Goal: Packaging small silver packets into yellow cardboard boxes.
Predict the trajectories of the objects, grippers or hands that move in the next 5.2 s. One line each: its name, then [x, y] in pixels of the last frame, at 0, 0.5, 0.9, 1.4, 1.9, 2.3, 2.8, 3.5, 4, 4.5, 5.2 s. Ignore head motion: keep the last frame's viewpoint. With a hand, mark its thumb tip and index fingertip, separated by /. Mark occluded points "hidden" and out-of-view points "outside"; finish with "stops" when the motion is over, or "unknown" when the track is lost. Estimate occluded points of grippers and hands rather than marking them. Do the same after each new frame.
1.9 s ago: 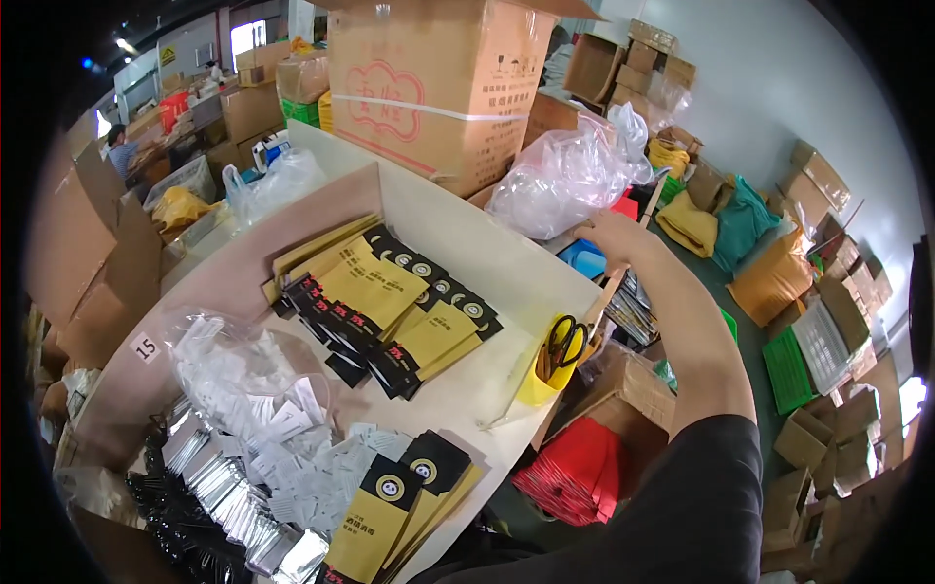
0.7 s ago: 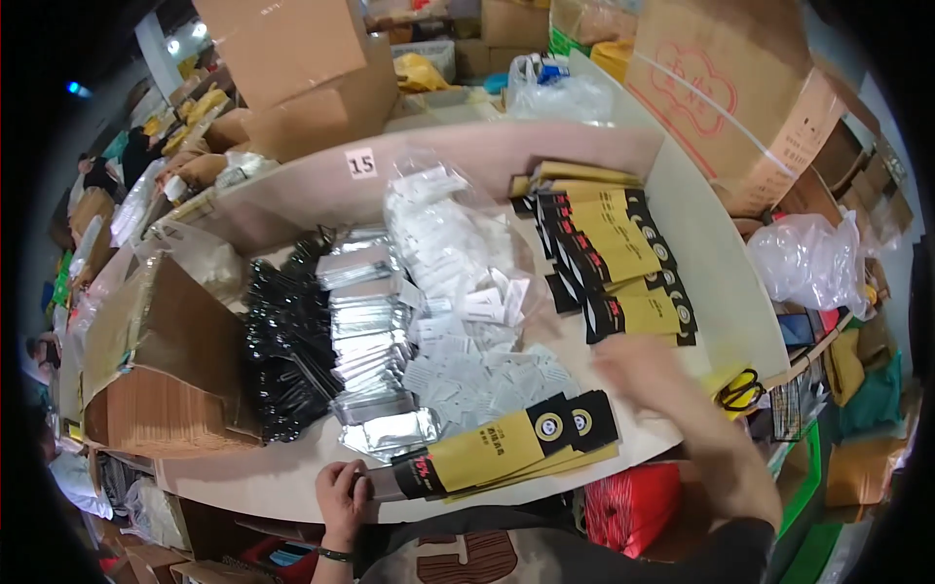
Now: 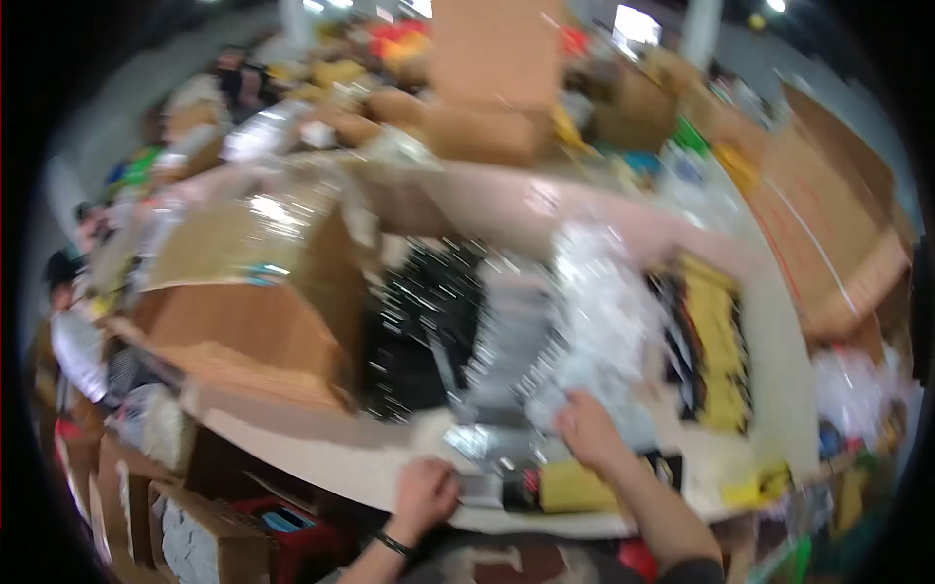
metal loading chute: [479, 489] [491, 487] [487, 487] [460, 483] stops
black plastic spoon: hidden hidden [463, 368] [469, 367] [477, 366] [486, 367] [468, 489] [459, 484] [459, 484] [459, 484] hidden
wooden chopsticks: hidden hidden hidden hidden hidden hidden hidden hidden [319, 310] [273, 306] [461, 484]
bunch of small silver and white packets: [552, 404] [586, 372] [504, 420] [513, 420] [463, 475] [471, 486] [474, 477] [480, 470] [485, 476] [481, 479] [470, 478]
left hand: [463, 480]/[459, 470] [468, 477]/[466, 470] [465, 481]/[463, 470] [460, 374]/[473, 359] [468, 352]/[467, 351] [471, 359]/[471, 356] [444, 494]/[458, 478] [317, 340]/[318, 339] [309, 345]/[298, 340] [267, 349]/[267, 340] [457, 487]/[437, 479]
right hand: [574, 422]/[574, 417] [588, 388]/[593, 371] [515, 436]/[518, 431] [528, 423]/[530, 419] [474, 484]/[465, 469] [483, 508]/[486, 500] [508, 509]/[501, 480] [511, 506]/[499, 489] [516, 511]/[497, 494] [510, 513]/[493, 497] [500, 514]/[485, 493]

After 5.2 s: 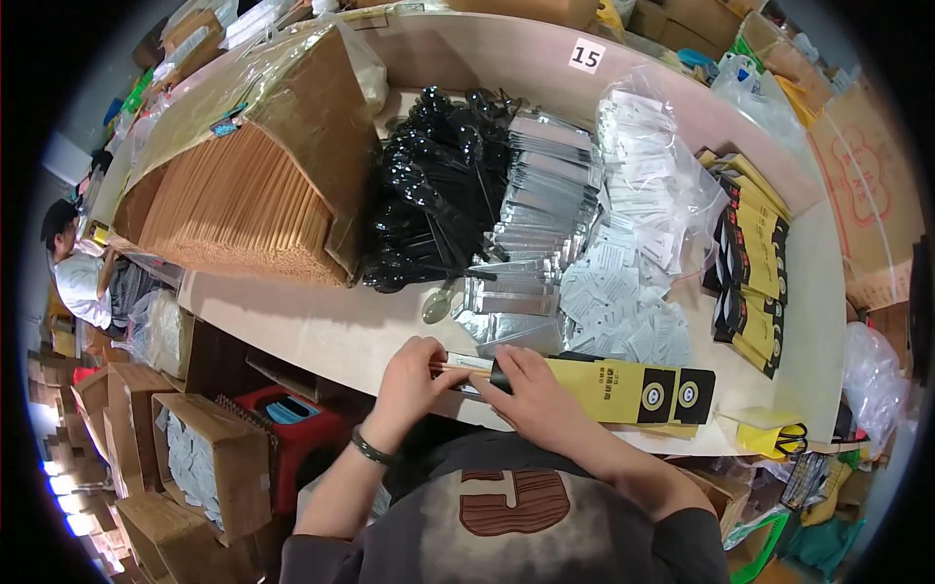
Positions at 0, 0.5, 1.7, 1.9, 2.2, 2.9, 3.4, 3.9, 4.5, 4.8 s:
metal loading chute: [467, 377] [451, 358] [513, 350] [506, 366] [496, 381] [511, 385] [494, 381] [484, 378] stops
yellow and black sleeve: [592, 390] [594, 388] [740, 366] stops
black plastic spoon: hidden hidden hidden hidden hidden hidden hidden hidden [440, 270] [428, 304]
bunch of small silver and white packets: hidden hidden hidden hidden hidden [671, 266] [596, 265] [521, 295] [515, 287] [508, 298]
left hand: [456, 372]/[433, 362] [478, 390]/[475, 350] [475, 403]/[468, 361] [466, 410]/[458, 369] [446, 421]/[445, 377] [485, 406]/[491, 356] [450, 398]/[445, 363] [426, 320]/[433, 295] [413, 277]/[416, 270] [414, 321]/[413, 309]
right hand: [502, 407]/[486, 381] [490, 386]/[491, 374] [542, 400]/[573, 392] [545, 387]/[569, 387] [543, 382]/[561, 383] [667, 274]/[671, 264] [595, 285]/[600, 279] [535, 304]/[536, 297] [529, 311]/[526, 305] [528, 312]/[524, 307]

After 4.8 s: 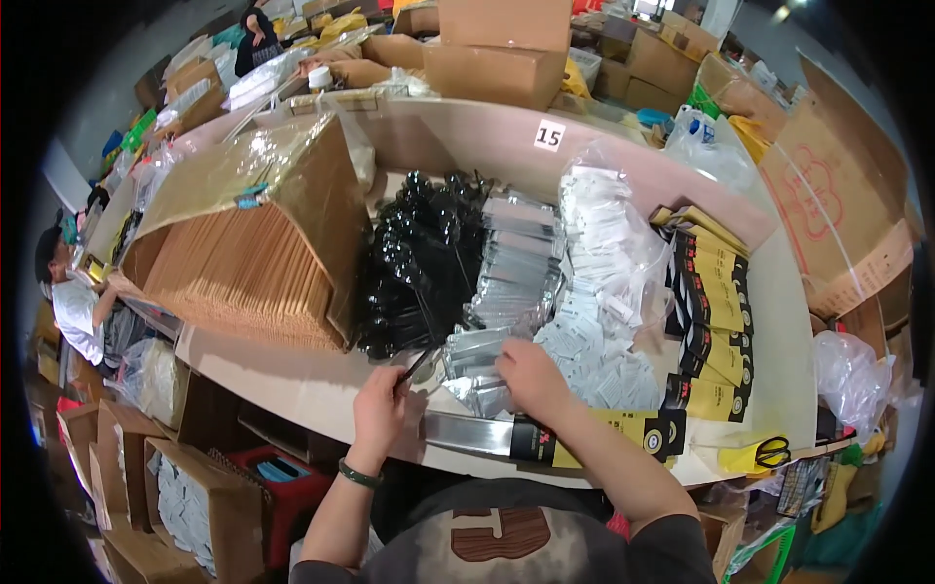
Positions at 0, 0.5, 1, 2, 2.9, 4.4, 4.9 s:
metal loading chute: [467, 434] [467, 434] [467, 434] [467, 434] [460, 417] [519, 407] [488, 444]
yellow and black sleeve: [599, 437] [599, 437] [599, 437] [599, 437] [591, 429] [718, 383] [718, 383]
yellow and black sleeve: hidden hidden hidden hidden [645, 425] [625, 422] [597, 432]
black plastic spoon: [415, 366] [445, 412] [467, 432] [467, 432] hidden hidden hidden
bunch of small silver and white packets: [485, 361] [463, 428] [461, 422] [489, 419] hidden hidden hidden
left hand: [401, 384]/[400, 373] [421, 432]/[426, 417] [365, 372]/[370, 362] [371, 415]/[376, 412] [474, 436]/[471, 400] [477, 448]/[470, 419] [473, 468]/[475, 418]
right hand: [504, 372]/[500, 367] [484, 437]/[482, 412] [489, 461]/[470, 441] [514, 457]/[499, 439] [489, 444]/[487, 424] [548, 432]/[559, 433] [592, 326]/[596, 324]

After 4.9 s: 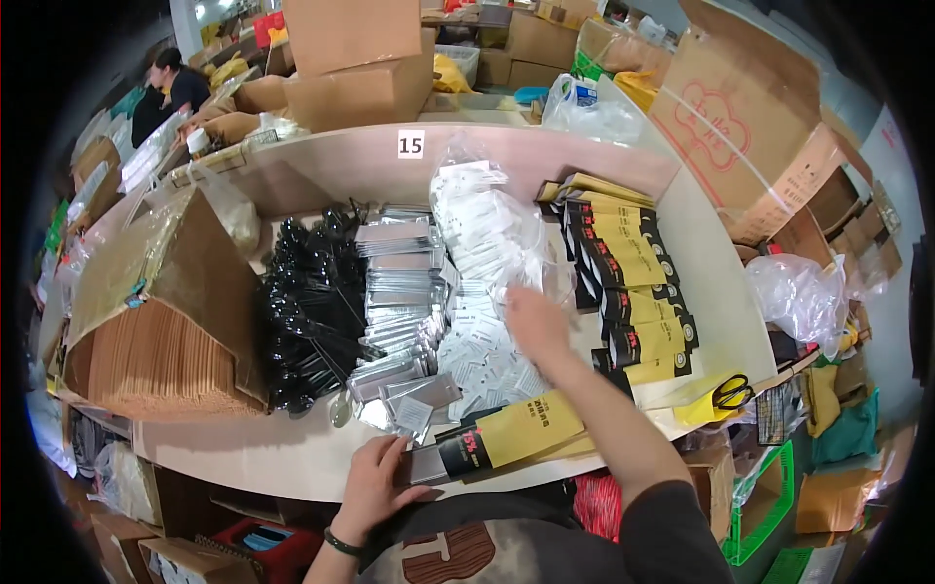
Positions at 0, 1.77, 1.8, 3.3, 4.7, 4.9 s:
metal loading chute: [422, 466] [393, 468] [393, 468] [393, 468] [393, 468] [383, 454]
black plastic spoon: hidden [334, 362] [333, 366] [397, 468] hidden hidden
bunch of small silver and white packets: [501, 296] [422, 386] [420, 388] [414, 457] hidden hidden
left hand: [423, 490]/[407, 442] [323, 348]/[326, 340] [319, 349]/[323, 340] [192, 358]/[187, 355] [442, 457]/[422, 433] [441, 468]/[420, 434]
right hand: [500, 321]/[504, 318] [447, 402]/[443, 398] [443, 403]/[441, 398] [441, 476]/[423, 466] [452, 474]/[439, 453] [441, 471]/[430, 455]

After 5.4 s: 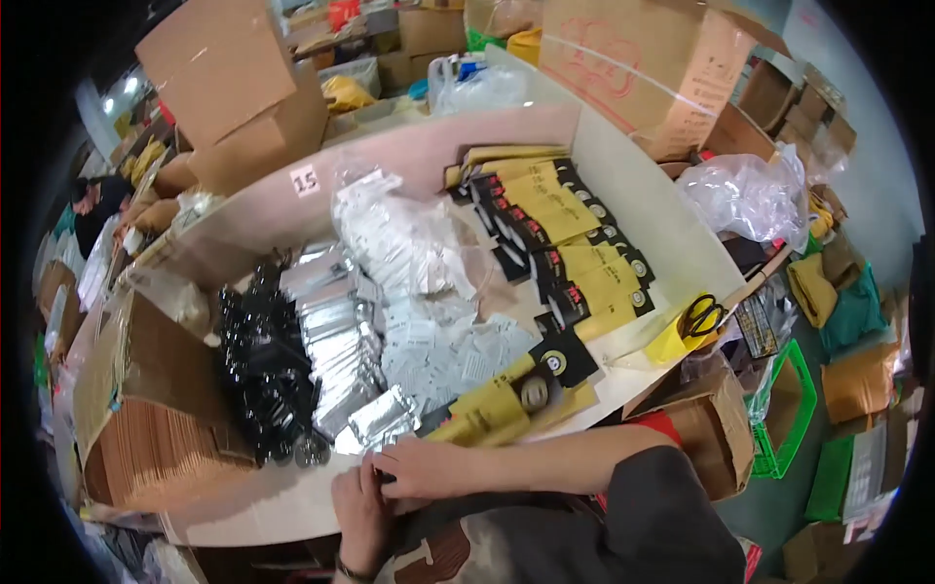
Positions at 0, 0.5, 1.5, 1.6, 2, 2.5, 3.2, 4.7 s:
metal loading chute: [373, 473] [446, 427] [399, 466] [403, 473] [356, 452] [403, 484] stops
yellow and black sleeve: [484, 413] [598, 284] stops
yellow and black sleeve: [523, 371] [526, 383] [513, 397] [516, 397] [509, 396] [497, 405] [483, 418] [483, 418]
bunch of small silver and white packets: hidden hidden hidden hidden hidden hidden [482, 293] [375, 462]
left hand: [392, 494]/[366, 458] [449, 500]/[432, 461] [391, 516]/[365, 491] [387, 523]/[367, 495] [360, 507]/[334, 479] [388, 517]/[374, 480] [398, 490]/[365, 465] [309, 441]/[303, 432]
right hand: [405, 484]/[399, 477] [474, 452]/[457, 423] [435, 442]/[453, 434] [436, 441]/[451, 434] [432, 446]/[443, 440] [425, 458]/[438, 449] [493, 302]/[493, 298] [390, 451]/[376, 443]

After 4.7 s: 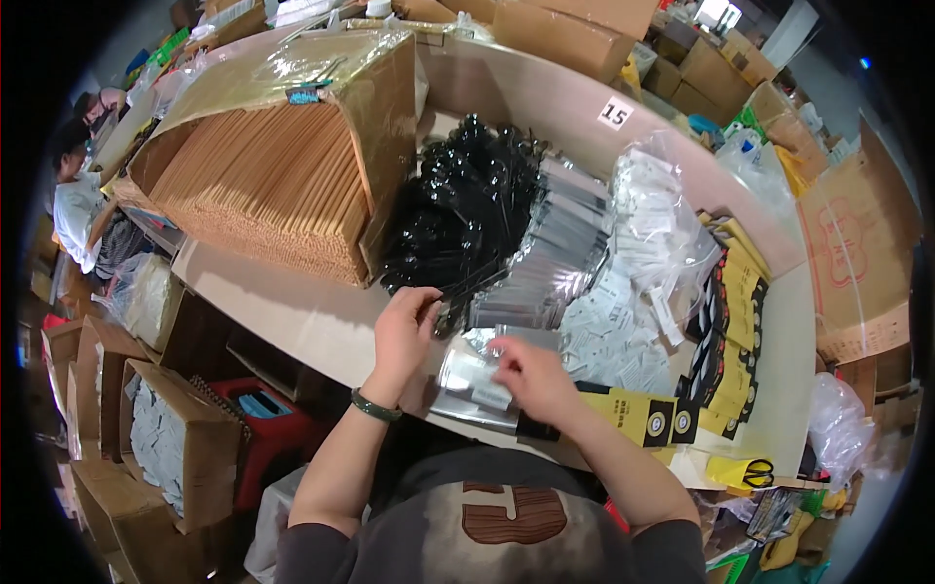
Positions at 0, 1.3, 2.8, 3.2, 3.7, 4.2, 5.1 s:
metal loading chute: [473, 410] [473, 410] [486, 399] [489, 345] [555, 381] [494, 403] [486, 403]
yellow and black sleeve: [611, 415] [611, 415] [621, 428] [726, 389] [733, 385] stops
yellow and black sleeve: hidden hidden [636, 411] [636, 411] [654, 416] [626, 419] [599, 413]
black plastic spoon: [457, 292] [477, 408] hidden hidden hidden hidden hidden
bunch of small silver and white packets: [482, 378] [503, 402] hidden hidden hidden hidden hidden
left hand: [435, 311]/[436, 299] [280, 185]/[279, 182] [495, 422]/[494, 366] [456, 396]/[448, 372] [509, 430]/[510, 403] [451, 428]/[463, 387] [463, 424]/[486, 376]
right hand: [505, 380]/[501, 364] [523, 443]/[515, 421] [508, 430]/[508, 402] [649, 370]/[661, 365] [562, 422]/[584, 408] [558, 411]/[563, 409] [528, 378]/[535, 372]

